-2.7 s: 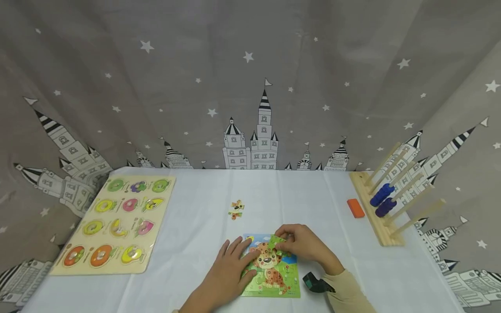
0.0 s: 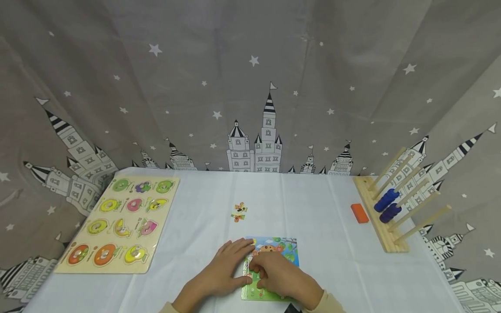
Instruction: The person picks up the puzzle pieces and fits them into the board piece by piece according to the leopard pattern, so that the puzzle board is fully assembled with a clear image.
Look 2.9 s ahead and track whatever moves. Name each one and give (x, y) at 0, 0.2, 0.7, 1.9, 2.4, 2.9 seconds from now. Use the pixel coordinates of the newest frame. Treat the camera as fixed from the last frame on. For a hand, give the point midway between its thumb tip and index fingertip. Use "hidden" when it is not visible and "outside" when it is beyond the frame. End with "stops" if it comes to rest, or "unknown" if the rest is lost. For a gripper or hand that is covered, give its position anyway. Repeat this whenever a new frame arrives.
right hand: (245, 279) (247, 280) (247, 279) (258, 288) (257, 279) (237, 210)

